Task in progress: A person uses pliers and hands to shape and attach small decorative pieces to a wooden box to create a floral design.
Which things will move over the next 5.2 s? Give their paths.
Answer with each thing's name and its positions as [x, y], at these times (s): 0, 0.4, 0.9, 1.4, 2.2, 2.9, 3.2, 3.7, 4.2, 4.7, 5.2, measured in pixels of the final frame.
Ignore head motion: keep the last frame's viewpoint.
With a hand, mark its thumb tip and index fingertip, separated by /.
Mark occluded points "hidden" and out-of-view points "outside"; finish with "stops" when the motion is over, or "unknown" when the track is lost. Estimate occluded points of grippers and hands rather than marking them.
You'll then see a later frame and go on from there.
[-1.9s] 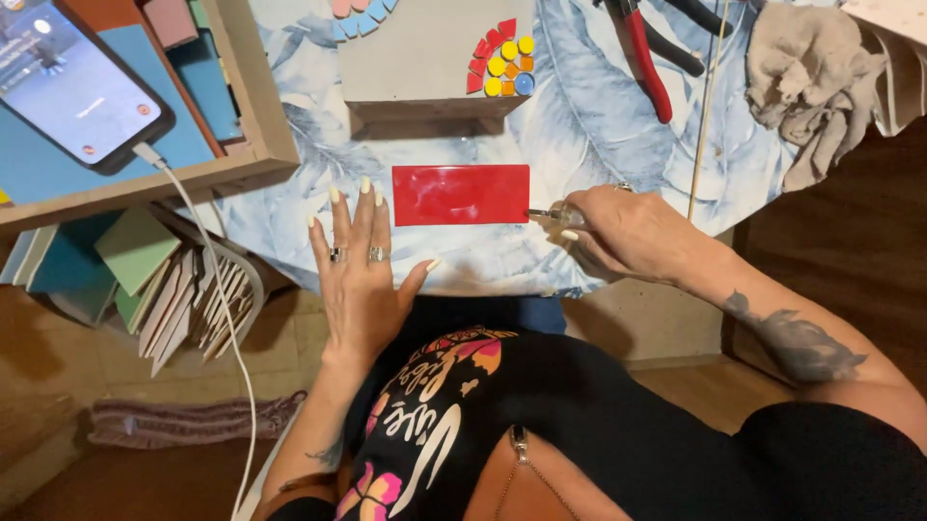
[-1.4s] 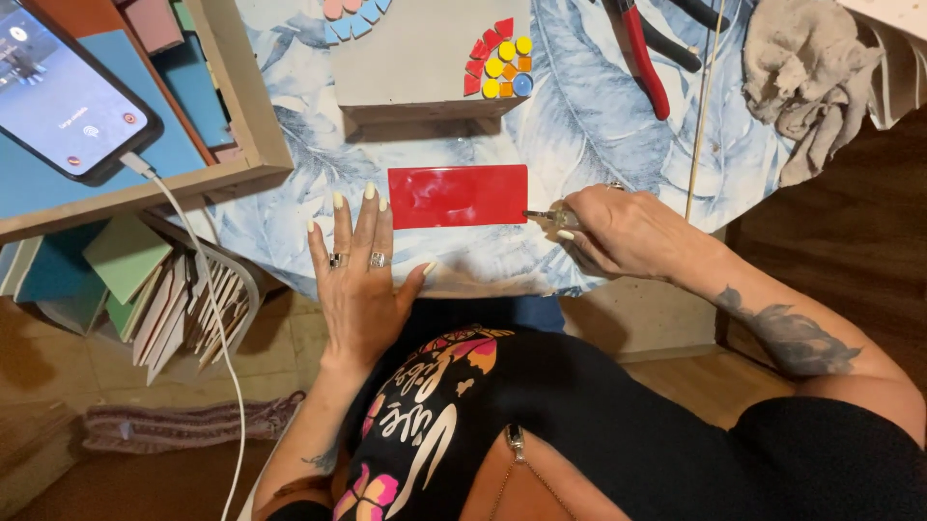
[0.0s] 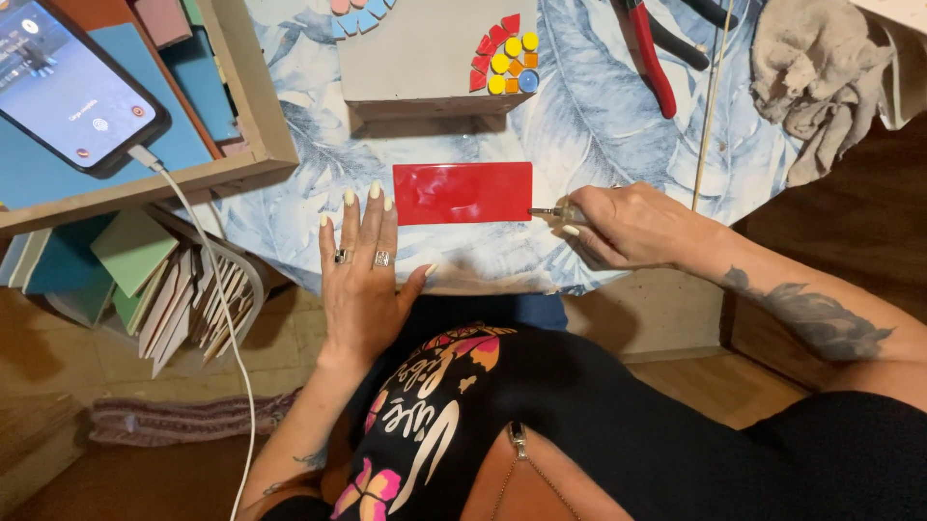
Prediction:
clear-handled glass cutter: [565, 214] [565, 215] [558, 218] [549, 215] [547, 218] [536, 221] [529, 221] [520, 221] [511, 221] [498, 223] [482, 222]
right hand: [573, 229]/[575, 211] [574, 230]/[573, 215] [569, 232]/[575, 223] [563, 231]/[573, 219] [559, 236]/[570, 224] [548, 238]/[559, 224] [540, 236]/[550, 227] [533, 238]/[542, 226] [526, 237]/[534, 228] [512, 239]/[522, 225] [500, 240]/[509, 222]

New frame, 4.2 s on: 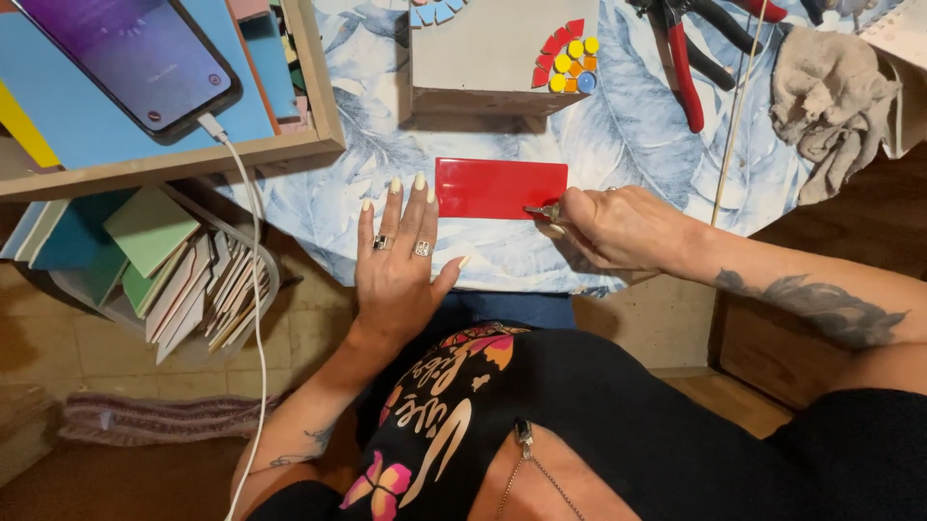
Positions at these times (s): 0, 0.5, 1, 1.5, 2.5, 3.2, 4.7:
red rectangular tile: [501, 188] [501, 188] [501, 188] [501, 188] [501, 188] [501, 188] [579, 206]
clear-handled glass cutter: [555, 213] [543, 213] [529, 211] [514, 211] [475, 210] [657, 195] [694, 217]
left hand: [463, 253]/[437, 196] [464, 252]/[435, 196] [464, 253]/[433, 197] [460, 253]/[431, 198] [458, 253]/[428, 199] [459, 248]/[433, 176] [601, 240]/[569, 169]
right hand: [565, 230]/[572, 222] [551, 231]/[560, 219] [540, 232]/[549, 215] [526, 234]/[534, 215] [485, 239]/[495, 214] [644, 213]/[650, 168] [669, 57]/[710, 54]

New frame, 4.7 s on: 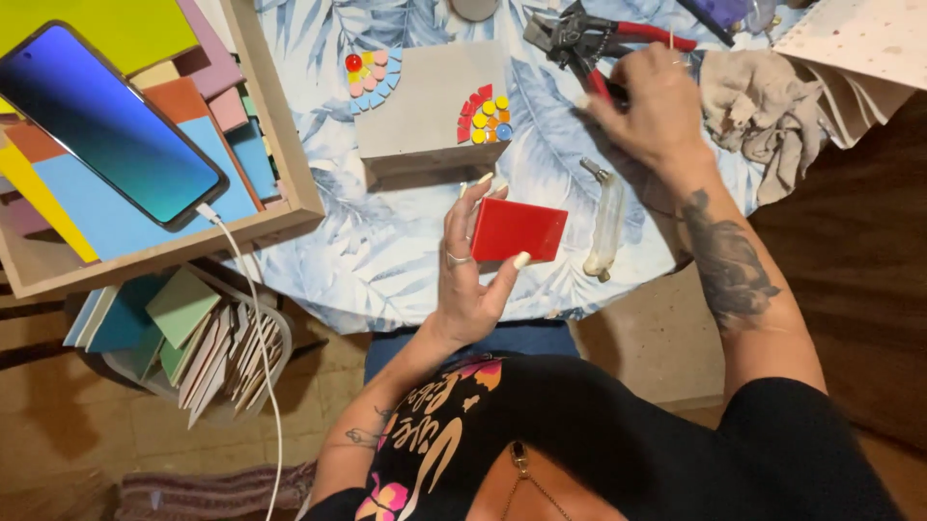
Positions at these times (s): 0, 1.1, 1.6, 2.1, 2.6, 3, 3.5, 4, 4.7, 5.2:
red rectangular tile: [519, 232] [493, 230] [458, 220] [414, 213] [414, 213] [425, 216] [427, 217] [425, 218] [431, 220] [434, 223]
black-handled pliers: [591, 61] [621, 22] [627, 64] [630, 185] [568, 230] [555, 232] [544, 234] [538, 233] [541, 238] [542, 240]
left hand: [523, 257]/[469, 200] [445, 238]/[460, 204] [377, 224]/[410, 198] [310, 232]/[346, 199] [320, 221]/[347, 198] [334, 220]/[359, 200] [337, 223]/[357, 199] [333, 222]/[354, 201] [330, 216]/[362, 206] [319, 217]/[367, 210]
right hand: [583, 96]/[619, 87] [662, 28]/[651, 21] [601, 110]/[605, 81] [637, 210]/[627, 197] [599, 248]/[578, 240] [584, 251]/[569, 239] [574, 251]/[563, 241] [570, 249]/[550, 237] [587, 256]/[566, 212] [577, 255]/[579, 250]

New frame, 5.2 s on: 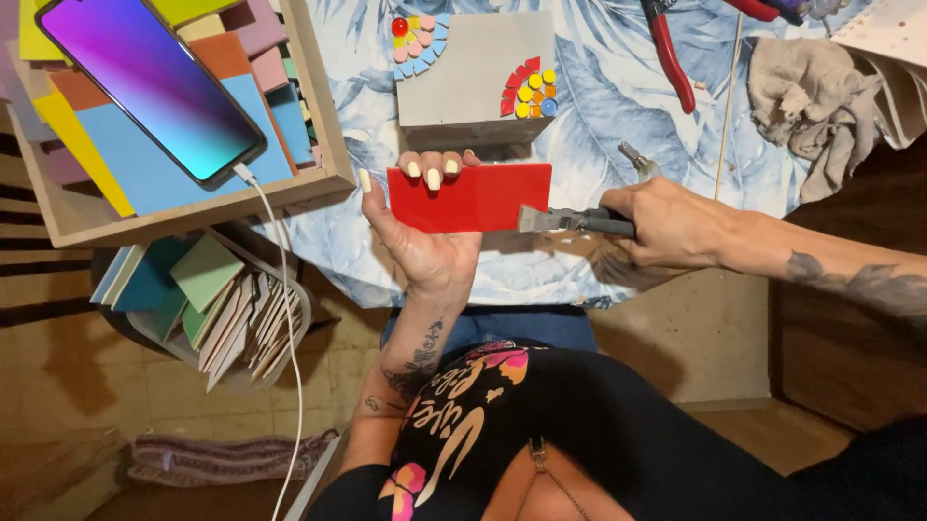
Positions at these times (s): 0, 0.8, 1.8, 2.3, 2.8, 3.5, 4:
red rectangular tile: [469, 198] [473, 199] [459, 206] [426, 205] [478, 208] [573, 194] [444, 257]
narrow red tile strip: hidden hidden [463, 240] [462, 242] [494, 251] [486, 226] [439, 223]
black-handled pliers: [582, 221] [587, 224] [593, 237] [543, 234] [537, 238] [529, 243] [529, 243]
left hand: [363, 180]/[412, 176] [369, 182]/[419, 176] [397, 214]/[404, 192] [369, 215]/[361, 197] [407, 194]/[418, 182] [467, 182]/[456, 176] [366, 287]/[365, 273]
right hand: [615, 240]/[617, 235] [623, 247]/[624, 246] [663, 254]/[591, 209] [558, 264]/[537, 209] [605, 177]/[560, 160] [621, 217]/[630, 183] [554, 274]/[533, 225]

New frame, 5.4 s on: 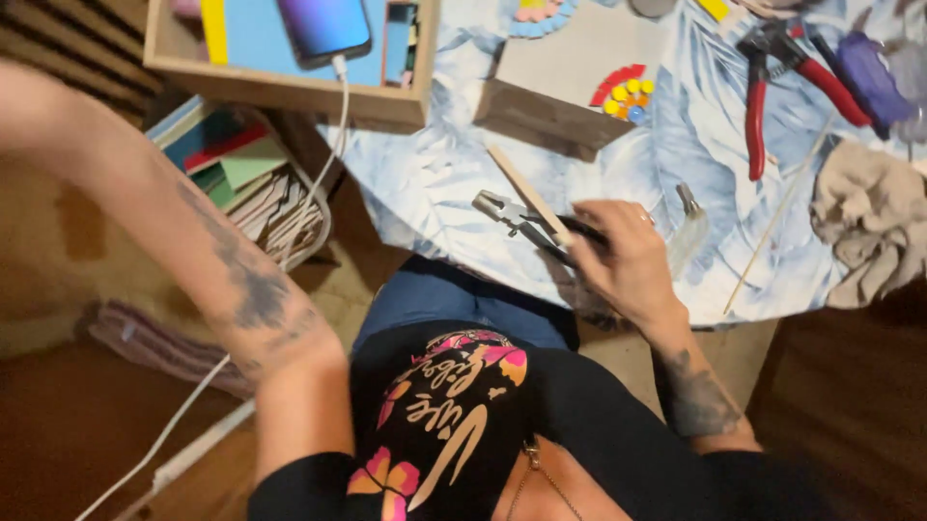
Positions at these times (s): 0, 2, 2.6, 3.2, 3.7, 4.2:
narrow red tile strip: [529, 194] [620, 183] [623, 197] [622, 224] [627, 213] [624, 215]
red-handled tile nippers: [782, 69] hidden [692, 211] [685, 243] [684, 230] [676, 232]

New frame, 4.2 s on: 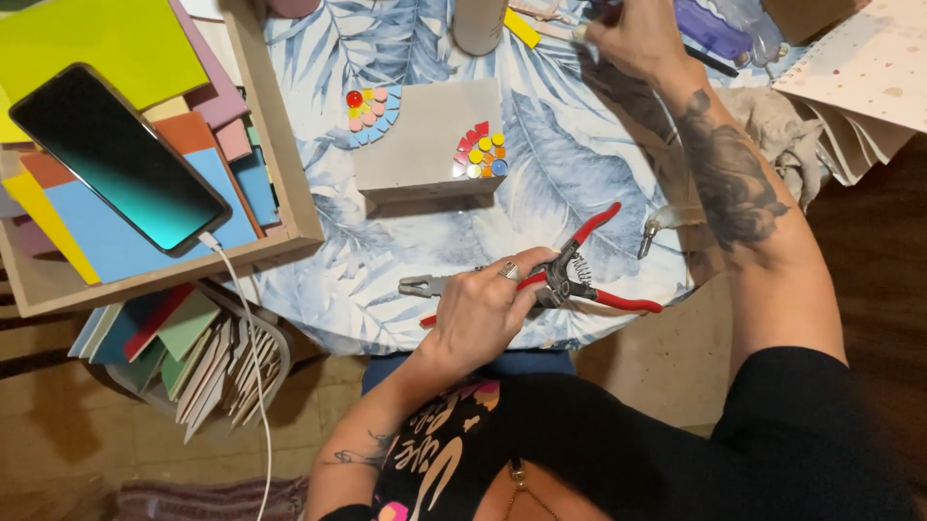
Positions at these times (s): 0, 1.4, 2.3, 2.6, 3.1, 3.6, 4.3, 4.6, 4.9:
narrow red tile strip: [519, 284] [510, 268] [504, 266] [507, 273] [517, 271] [520, 267] [519, 265] stops
red-handled tile nippers: [575, 275] [579, 245] [576, 240] [573, 247] [579, 249] [581, 246] [577, 243] [578, 239] [597, 209]
left hand: [543, 284]/[545, 256] [525, 274]/[536, 230] [495, 271]/[505, 282] [501, 276]/[509, 287] [510, 274]/[514, 287] [514, 268]/[514, 284] stops
right hand: [583, 26]/[602, 16] [617, 273]/[615, 267] [625, 253]/[606, 229] [619, 261]/[605, 241] [622, 266]/[611, 241] [629, 263]/[614, 241] [612, 251]/[609, 237] [612, 243]/[619, 233] [631, 232]/[624, 203]

